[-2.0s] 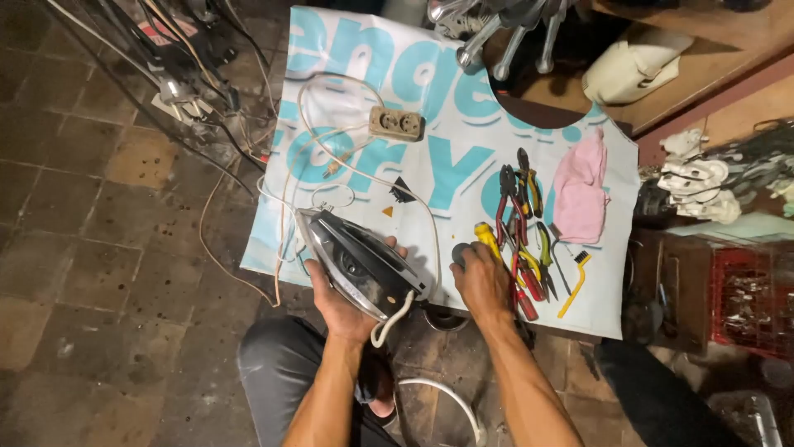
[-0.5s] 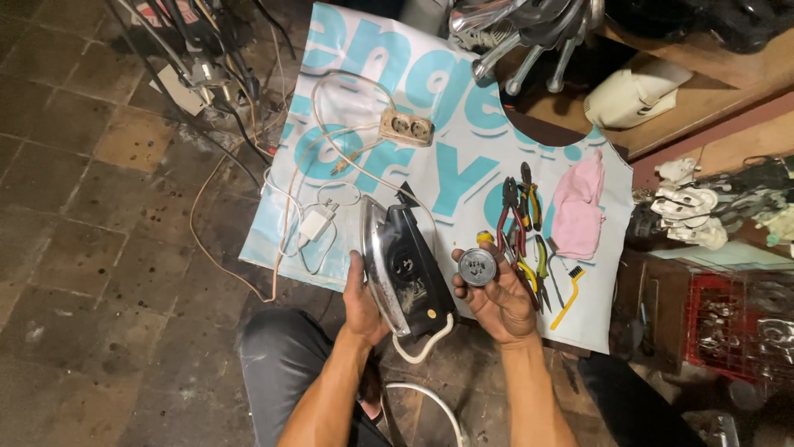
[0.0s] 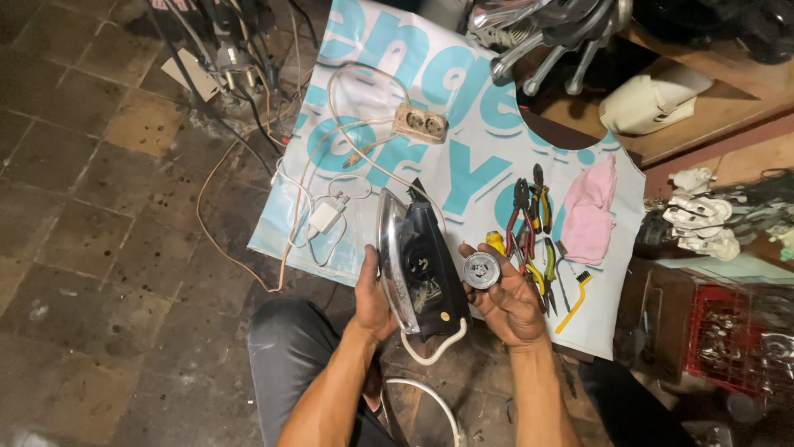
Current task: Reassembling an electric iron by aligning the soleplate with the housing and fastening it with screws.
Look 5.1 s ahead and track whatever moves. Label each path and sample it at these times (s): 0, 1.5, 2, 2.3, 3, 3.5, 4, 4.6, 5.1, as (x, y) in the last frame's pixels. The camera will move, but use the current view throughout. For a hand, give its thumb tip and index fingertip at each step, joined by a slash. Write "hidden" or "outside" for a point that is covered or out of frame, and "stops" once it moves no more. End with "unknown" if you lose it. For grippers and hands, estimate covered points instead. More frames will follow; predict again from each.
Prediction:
black and chrome electric iron: (419, 268) (437, 265) (429, 264) (430, 264) (429, 261) (435, 264) (428, 262) (432, 262) (437, 262)
round black temperature dial: (481, 269) (451, 260) (440, 260) (441, 259) (447, 256) (451, 258) stops
left hand: (360, 248)/(422, 246) (404, 247)/(431, 242) (380, 239)/(426, 234) (382, 239)/(426, 236) (384, 238)/(410, 231) (392, 253)/(436, 241) (389, 234)/(415, 233) (384, 230)/(428, 233) (393, 236)/(435, 242)
right hand: (493, 287)/(484, 243) (448, 279)/(455, 248) (443, 282)/(448, 268) (447, 281)/(452, 267) (442, 279)/(452, 247) (447, 276)/(456, 245) (458, 281)/(461, 247) (450, 285)/(456, 258) (447, 283)/(458, 252)

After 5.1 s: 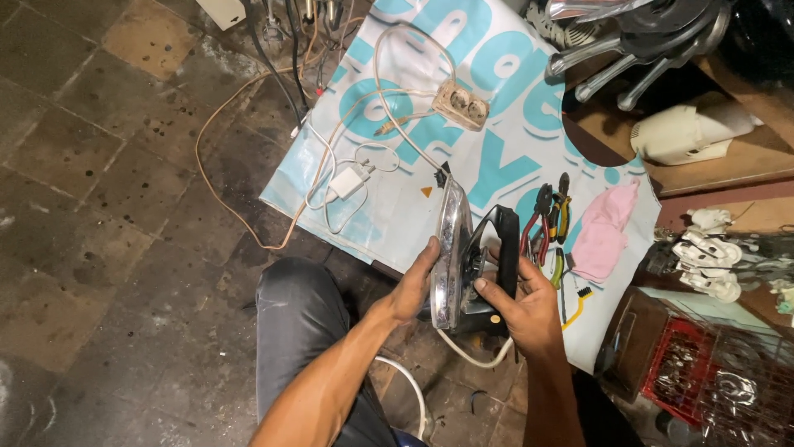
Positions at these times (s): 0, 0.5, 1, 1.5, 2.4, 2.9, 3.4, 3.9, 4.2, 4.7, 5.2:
black and chrome electric iron: (470, 261) (470, 262) (470, 264) (470, 262) (469, 264) (467, 264) (464, 267) (463, 271) stops
round black temperature dial: (485, 263) (485, 262) (485, 265) (485, 262) (484, 263) (482, 261) (529, 284) (578, 339) (583, 364) (580, 374) (582, 377)
left hand: (438, 227)/(469, 239) (449, 224)/(459, 232) (434, 242)/(472, 247) (456, 224)/(450, 229) (460, 225)/(451, 229) (435, 226)/(452, 237) (407, 229)/(473, 252) (416, 237)/(484, 252) (417, 239)/(484, 253) (419, 243)/(486, 257) (421, 244)/(484, 261)
right hand: (475, 284)/(491, 254) (485, 285)/(496, 255) (489, 286)/(502, 244) (493, 278)/(511, 233) (473, 280)/(484, 250) (516, 269)/(487, 248) (537, 284)/(543, 259) (597, 370)/(584, 312) (612, 388)/(571, 330) (611, 397)/(568, 337) (607, 405)/(573, 340)

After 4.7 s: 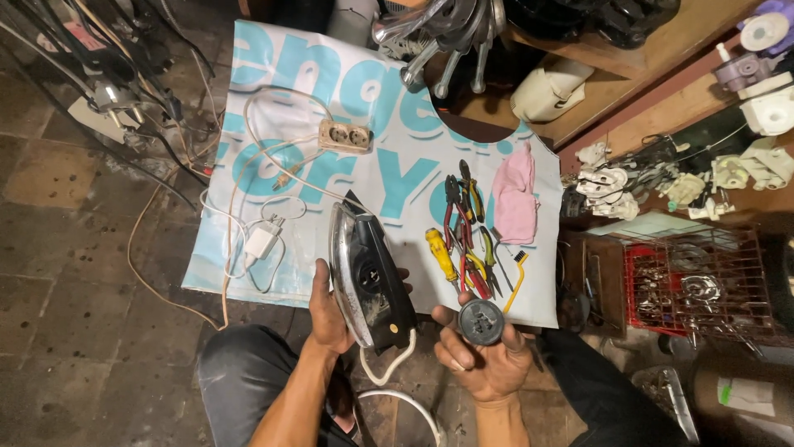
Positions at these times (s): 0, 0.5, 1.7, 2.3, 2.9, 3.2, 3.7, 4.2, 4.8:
black and chrome electric iron: (370, 278) (373, 276) (381, 276) stops
round black temperature dial: (480, 322) (479, 323) (471, 307) (475, 310) (473, 314) (475, 313) (475, 300) (443, 292) (429, 281)
left hand: (316, 262)/(385, 254) (321, 263)/(386, 257) (331, 262)/(381, 258) (331, 263)/(379, 258) (333, 263)/(380, 265) (335, 264)/(382, 259) (336, 263)/(385, 259) stops
right hand: (509, 331)/(462, 294) (503, 338)/(465, 295) (491, 319)/(490, 294) (494, 321)/(486, 288) (487, 341)/(484, 301) (485, 339)/(482, 297) (480, 329)/(491, 280) (457, 299)/(451, 278) (439, 282)/(430, 267)

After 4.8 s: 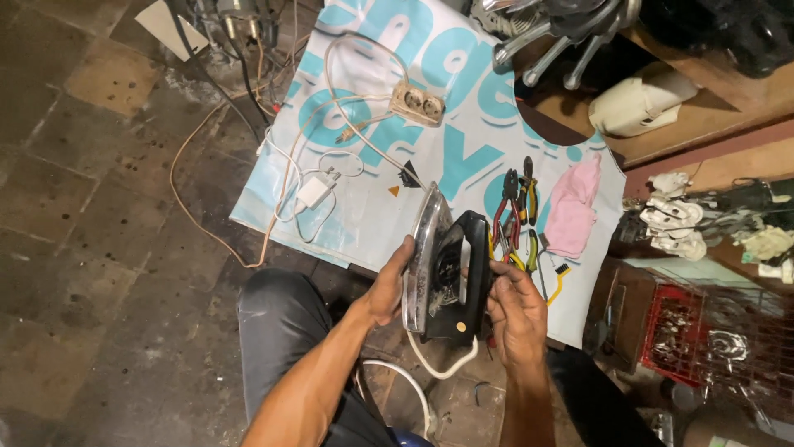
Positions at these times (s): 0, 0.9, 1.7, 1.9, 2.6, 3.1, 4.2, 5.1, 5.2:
round black temperature dial: (489, 281) (463, 271) (463, 274) (461, 274) (457, 273) (454, 274) (463, 275) (446, 266) (444, 265)
left hand: (406, 240)/(455, 249) (418, 250)/(446, 247) (418, 250)/(448, 241) (417, 249)/(448, 242) (417, 248)/(439, 237) (415, 251)/(442, 243) (421, 258)/(437, 233) (407, 252)/(443, 254) (400, 248)/(441, 249)
right hand: (501, 284)/(492, 266) (464, 291)/(477, 257) (468, 290)/(489, 263) (466, 291)/(490, 264) (458, 290)/(485, 261) (456, 293)/(483, 263) (460, 300)/(486, 260) stops

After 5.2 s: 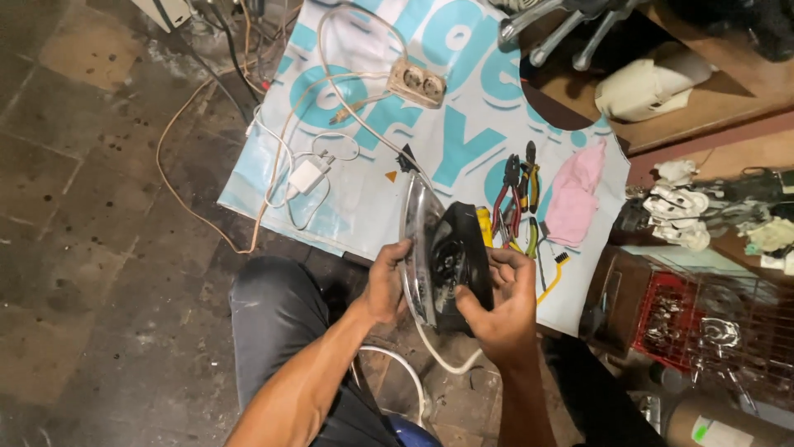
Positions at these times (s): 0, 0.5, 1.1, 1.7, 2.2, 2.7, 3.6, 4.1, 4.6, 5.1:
black and chrome electric iron: (444, 258) (444, 258) (442, 263) (446, 262) (460, 266) (458, 268) (458, 273) (456, 276) (449, 270) (445, 270)
round black temperature dial: (449, 262) (448, 259) (447, 269) (450, 263) (465, 270) (462, 273) (462, 277) (461, 279) (455, 280) (452, 273)
left hand: (403, 242)/(445, 243) (401, 243)/(430, 251) (397, 251)/(433, 251) (405, 244)/(439, 255) (427, 257)/(448, 244) (429, 261)/(444, 236) (431, 265)/(447, 238) (430, 267)/(443, 236) (446, 291)/(445, 246) (441, 280)/(440, 254)
right hand: (463, 294)/(490, 253) (457, 285)/(493, 249) (459, 303)/(498, 254) (461, 290)/(498, 247) (473, 300)/(499, 254) (470, 298)/(496, 257) (466, 303)/(479, 263) (467, 301)/(472, 269) (454, 298)/(460, 273) (439, 291)/(459, 270)

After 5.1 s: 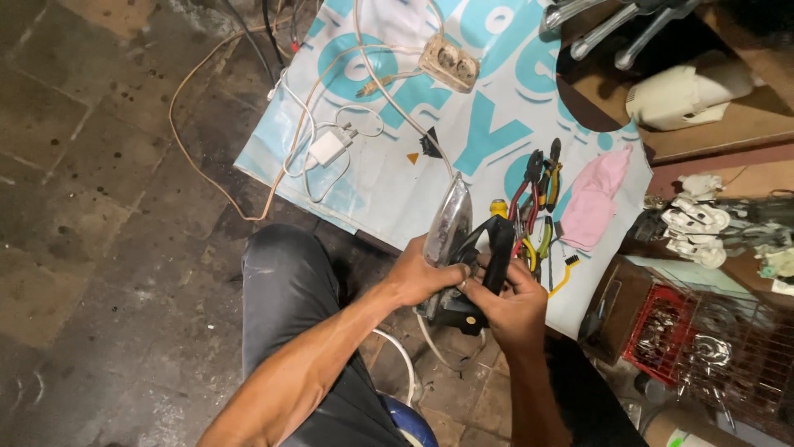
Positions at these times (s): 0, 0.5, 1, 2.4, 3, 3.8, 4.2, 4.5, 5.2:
black and chrome electric iron: (465, 261) (460, 253) (457, 257) (467, 298) (424, 307) (456, 321) (470, 306) (466, 302) (474, 288)
round black temperature dial: (473, 264) (465, 254) (458, 254) (467, 298) (434, 319) (464, 335) (480, 322) (476, 318) (484, 301)
left hand: (460, 271)/(460, 244) (465, 262)/(457, 254) (469, 266)/(457, 257) (450, 316)/(469, 288) (408, 293)/(417, 285) (466, 316)/(488, 294) (448, 329)/(466, 275) (450, 321)/(457, 286) (459, 309)/(469, 254)
right hand: (458, 282)/(480, 263) (454, 281)/(473, 260) (478, 274)/(479, 245) (473, 321)/(497, 276) (454, 343)/(472, 354) (439, 347)/(516, 313) (465, 326)/(494, 307) (470, 326)/(490, 321) (474, 320)/(498, 288)

